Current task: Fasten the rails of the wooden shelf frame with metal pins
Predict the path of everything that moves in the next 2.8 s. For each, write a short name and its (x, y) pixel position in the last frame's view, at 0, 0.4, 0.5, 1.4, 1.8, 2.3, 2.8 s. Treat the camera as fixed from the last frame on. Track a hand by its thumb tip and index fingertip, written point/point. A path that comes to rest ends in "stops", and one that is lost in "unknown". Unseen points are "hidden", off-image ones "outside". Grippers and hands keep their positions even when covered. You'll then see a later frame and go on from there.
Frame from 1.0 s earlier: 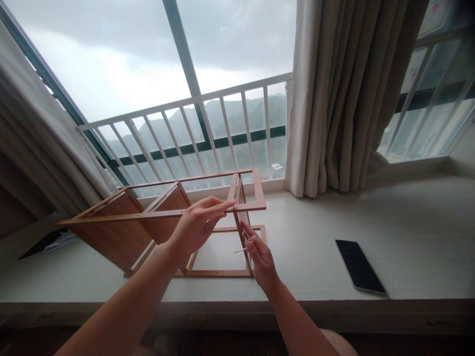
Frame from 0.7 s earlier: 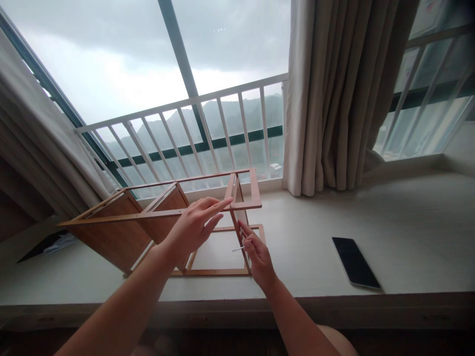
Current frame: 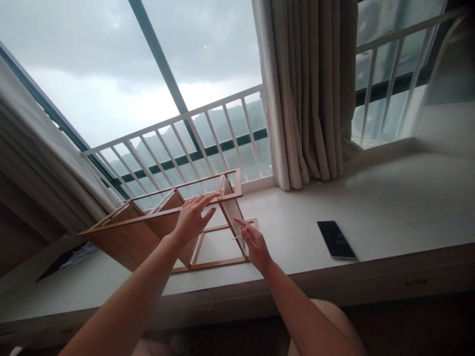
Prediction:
small metal pin: (235, 238) (242, 248) (244, 249) (278, 268) (253, 298) (245, 294) hidden
small wooden shelf panel: (232, 215) (233, 214) (232, 215) (228, 216) (232, 217) (227, 221) (226, 222)
left hand: (215, 208)/(219, 195) (214, 208)/(219, 196) (214, 208)/(218, 194) (233, 240)/(231, 244) (237, 239)/(235, 244) (230, 246)/(229, 245) (215, 301)/(217, 306)
right hand: (245, 230)/(239, 235) (251, 242)/(244, 240) (252, 243)/(246, 243) (281, 262)/(282, 263) (255, 282)/(257, 288) (246, 284)/(249, 291) (242, 292)/(247, 298)

